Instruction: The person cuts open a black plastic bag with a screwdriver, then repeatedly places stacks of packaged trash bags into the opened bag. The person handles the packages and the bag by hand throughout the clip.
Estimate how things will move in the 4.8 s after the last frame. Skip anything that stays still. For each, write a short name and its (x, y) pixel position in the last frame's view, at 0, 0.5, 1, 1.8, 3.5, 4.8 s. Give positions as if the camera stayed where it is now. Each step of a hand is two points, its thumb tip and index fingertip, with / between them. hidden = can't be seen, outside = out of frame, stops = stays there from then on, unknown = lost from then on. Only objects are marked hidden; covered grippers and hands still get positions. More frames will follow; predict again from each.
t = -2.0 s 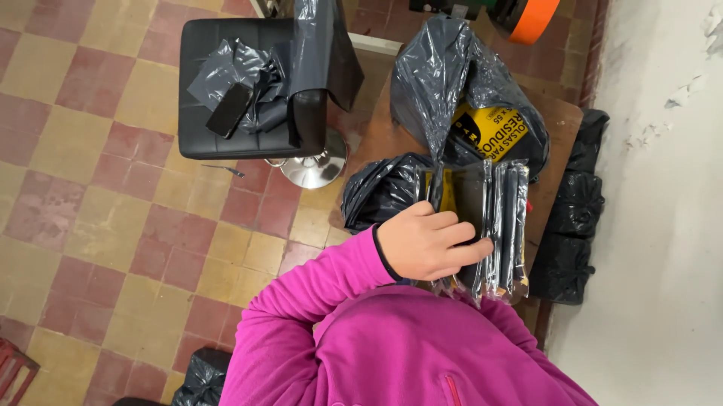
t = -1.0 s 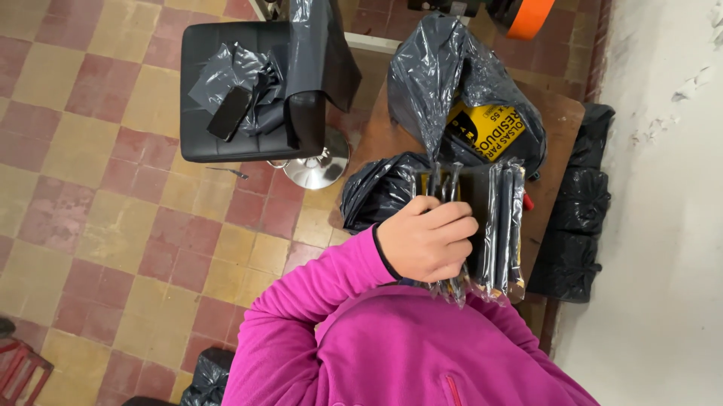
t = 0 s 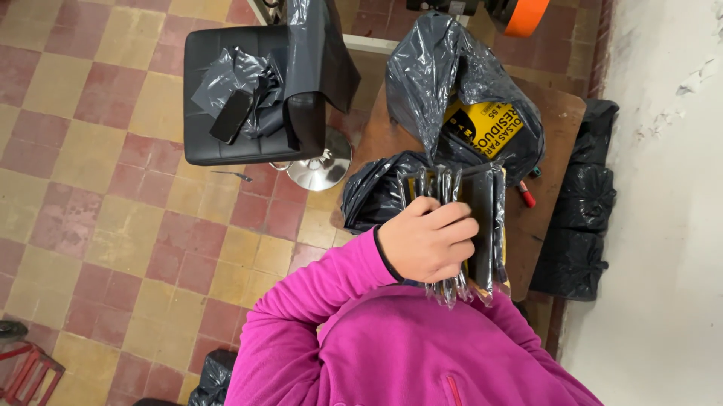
stack of yellow trash bag packs: (458, 233) (447, 235) hidden hidden (409, 222) (401, 231)
black plastic bag: (380, 192) (380, 192) (380, 192) (380, 192) (380, 192) (413, 197)
large dark gray plastic bag: (462, 96) (462, 96) (462, 96) (444, 98) (490, 158) (490, 158)
left hand: (460, 258)/(461, 248) (455, 261)/(459, 254) (468, 212)/(468, 207) (459, 120)/(455, 93) (390, 268)/(386, 244) (373, 229)/(371, 218)

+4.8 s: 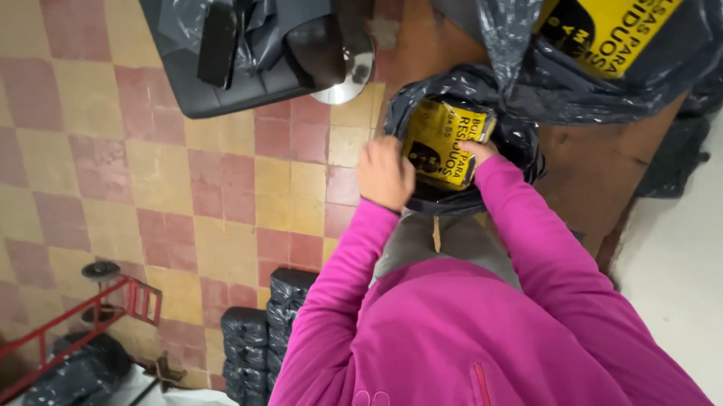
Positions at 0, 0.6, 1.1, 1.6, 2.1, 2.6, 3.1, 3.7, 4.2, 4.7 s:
stack of yellow trash bag packs: (446, 144) (429, 152) (424, 141) (445, 136) stops
black plastic bag: (463, 141) (439, 152) (435, 165) (465, 155) (476, 146) stops
large dark gray plastic bag: (593, 56) (593, 56) (593, 56) (593, 56) outside outside outside outside outside outside
left hand: (414, 168)/(410, 155) (465, 196)/(470, 185) (463, 182)/(462, 176) (494, 187)/(492, 176) outside outside outside outside outside outside
right hand: (461, 145)/(458, 131) (476, 165)/(479, 153) (504, 164)/(503, 162) (521, 187)/(523, 187) outside outside outside outside outside outside

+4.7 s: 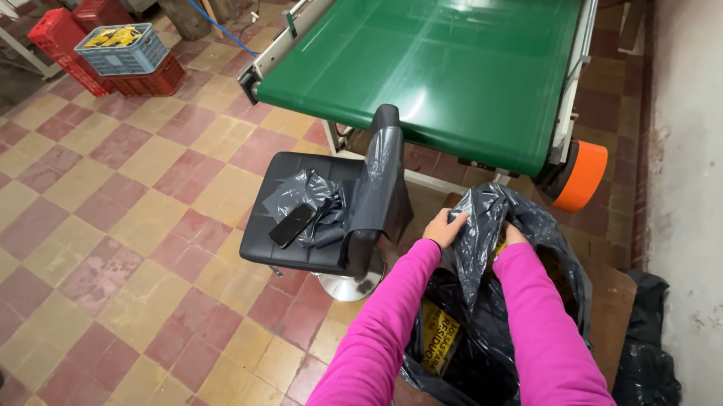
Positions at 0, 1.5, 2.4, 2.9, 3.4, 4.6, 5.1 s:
stack of yellow trash bag packs: hidden (605, 377) outside (610, 401) (608, 397) (602, 392) (594, 388)
large dark gray plastic bag: (514, 254) (542, 255) stops
left hand: (466, 214)/(453, 210) (570, 368)/(574, 335) (568, 379)/(586, 340) (571, 382)/(577, 345) (582, 392)/(579, 352) (574, 386)/(582, 351) (578, 388)/(577, 360)
right hand: (497, 213)/(484, 209) (586, 389)/(564, 362) outside/(583, 383) outside/(592, 389) outside/(598, 398) (585, 399)/(580, 368) (573, 384)/(573, 356)

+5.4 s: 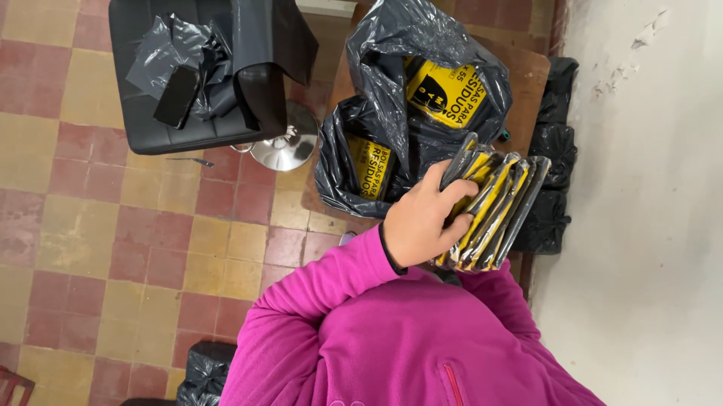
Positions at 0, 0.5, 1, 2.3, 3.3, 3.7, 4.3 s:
stack of yellow trash bag packs: (491, 209) (491, 208) (491, 208) (496, 213) (489, 208) (484, 207) (426, 233)
left hand: (467, 219)/(474, 189) (466, 226)/(472, 188) (461, 233)/(472, 186) (459, 219)/(487, 200) (462, 231)/(483, 197) (466, 228)/(496, 206) (403, 234)/(385, 187)

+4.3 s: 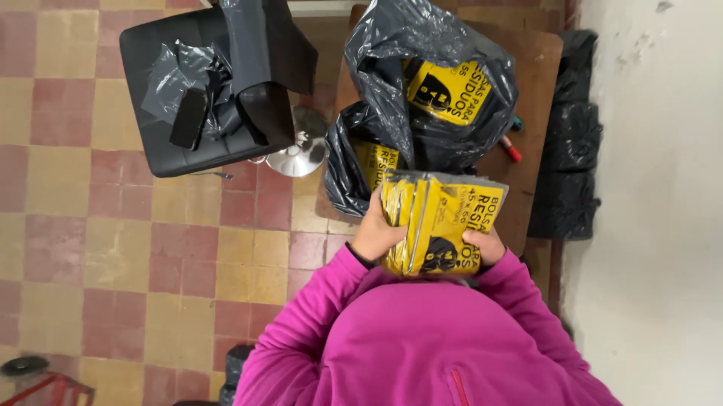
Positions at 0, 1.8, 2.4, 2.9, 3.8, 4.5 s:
stack of yellow trash bag packs: (443, 223) (371, 248) (420, 213) (416, 214) (432, 211) (423, 212)
black plastic bag: (373, 164) (373, 164) (373, 164) (398, 175) (430, 185) (433, 186)
left hand: (418, 227)/(395, 181) (347, 246)/(352, 224) (410, 193)/(407, 187) (419, 263)/(406, 247) (427, 216)/(441, 198) (431, 229)/(425, 209)

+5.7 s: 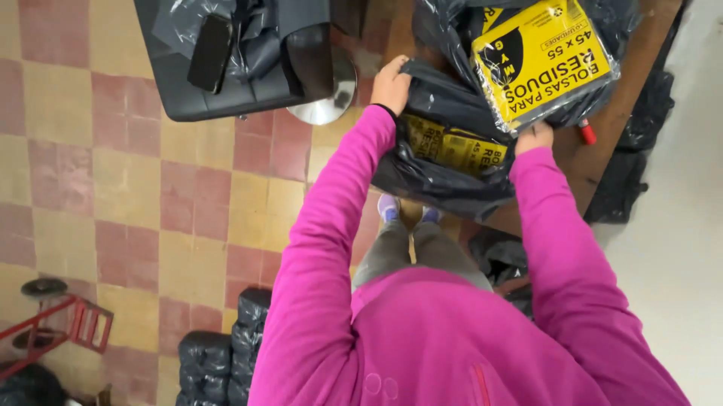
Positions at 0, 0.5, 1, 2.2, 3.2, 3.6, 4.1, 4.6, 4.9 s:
small stack of yellow trash bag packs: (542, 62) (542, 62) (542, 62) (536, 43) (529, 36) (539, 34) (533, 27) (530, 38) (534, 36)
black plastic bag: (450, 147) (437, 167) (438, 155) (424, 161) stops
large dark gray plastic bag: (522, 51) (522, 51) (522, 51) outside outside outside (508, 2) outside outside
left hand: (406, 84)/(406, 71) (419, 128)/(420, 114) (389, 177)/(387, 162) (477, 84)/(476, 68) (483, 93)/(480, 81) (484, 91)/(480, 78) (484, 89)/(479, 78) (477, 92)/(474, 79) (478, 91)/(473, 79)
right hand: (527, 129)/(523, 125) (485, 163)/(494, 160) (492, 197)/(500, 186) (548, 1)/outside (519, 46)/(547, 9) (530, 58)/(533, 38) (505, 59)/outside (508, 75)/(535, 29) (510, 64)/(542, 15)

